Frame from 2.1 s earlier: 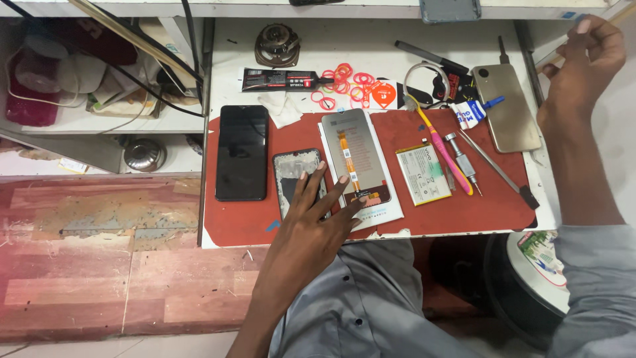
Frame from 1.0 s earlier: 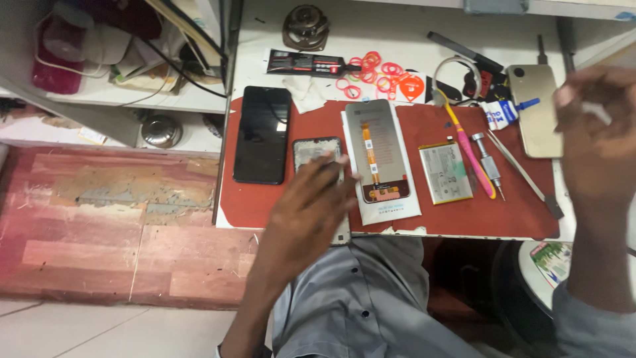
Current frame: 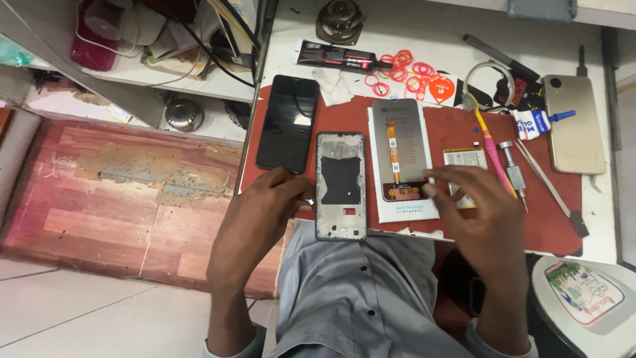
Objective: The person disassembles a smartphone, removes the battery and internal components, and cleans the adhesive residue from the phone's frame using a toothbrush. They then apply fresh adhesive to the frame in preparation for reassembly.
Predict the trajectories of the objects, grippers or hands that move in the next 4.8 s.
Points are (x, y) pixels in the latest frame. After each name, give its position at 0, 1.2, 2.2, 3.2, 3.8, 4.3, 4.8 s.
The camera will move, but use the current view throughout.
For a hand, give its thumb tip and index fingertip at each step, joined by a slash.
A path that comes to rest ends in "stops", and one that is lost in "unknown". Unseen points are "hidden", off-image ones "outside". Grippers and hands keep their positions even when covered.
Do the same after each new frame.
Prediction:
grey phone frame with black centre patch: (341, 186) (341, 186) (338, 188) (345, 211) (365, 218) (385, 236) (383, 229)
red, blue and black glue tube: (340, 58) (340, 58) (340, 58) (340, 58) (418, 47) (561, 168) (501, 193)
left hand: (299, 201)/(307, 191) (307, 179)/(288, 195) (344, 168)/(336, 132) (355, 214)/(340, 174) (347, 181)/(348, 140) (353, 153)/(442, 183) (358, 156)/(425, 151)
right hand: (428, 188)/(432, 172) (381, 232)/(400, 188) (507, 187)/(533, 171) (372, 92)/(365, 62) (453, 84)/(435, 41) (556, 180)/(549, 159) (491, 198)/(501, 174)

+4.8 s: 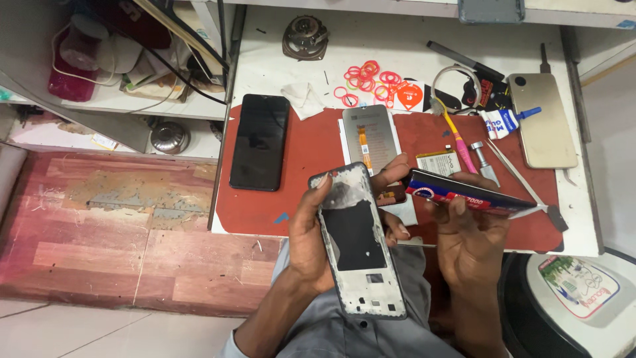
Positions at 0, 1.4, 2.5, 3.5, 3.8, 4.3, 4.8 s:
grey phone frame with black centre patch: (358, 242) (342, 218) (360, 225) stops
red, blue and black glue tube: (469, 197) (448, 219) (418, 240) (420, 242) (420, 242) (419, 241) (430, 239)
left hand: (320, 174)/(388, 163) (268, 158)/(361, 143) (283, 164)/(376, 150) (283, 167)/(379, 150) stops
right hand: (460, 203)/(468, 178) (485, 241)/(460, 188) (423, 253)/(428, 205) (430, 253)/(435, 206) (431, 254)/(432, 204) (427, 255)/(431, 207) (442, 249)/(438, 203)

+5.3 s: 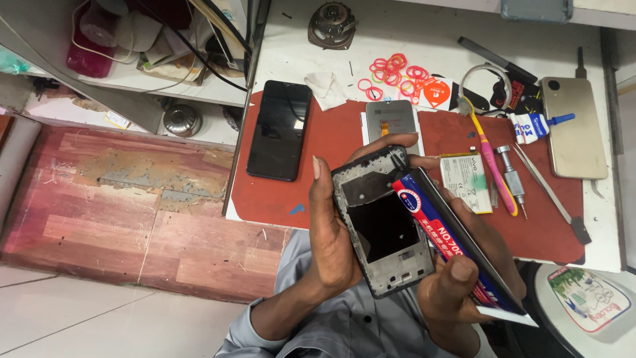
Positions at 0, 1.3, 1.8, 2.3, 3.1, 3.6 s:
grey phone frame with black centre patch: (383, 223) (384, 223) (385, 224) (381, 220) (397, 176) (383, 169)
red, blue and black glue tube: (456, 244) (461, 243) (467, 246) (475, 247) (502, 174) (384, 209)
left hand: (310, 155)/(408, 140) (313, 159)/(411, 147) (312, 159)/(410, 144) (303, 160)/(390, 137) (324, 132)/(398, 134) (324, 138)/(364, 152)
right hand: (470, 254)/(468, 205) (475, 254)/(475, 205) (481, 259)/(479, 211) (500, 264)/(491, 216) (522, 193)/(510, 163) (383, 216)/(389, 180)

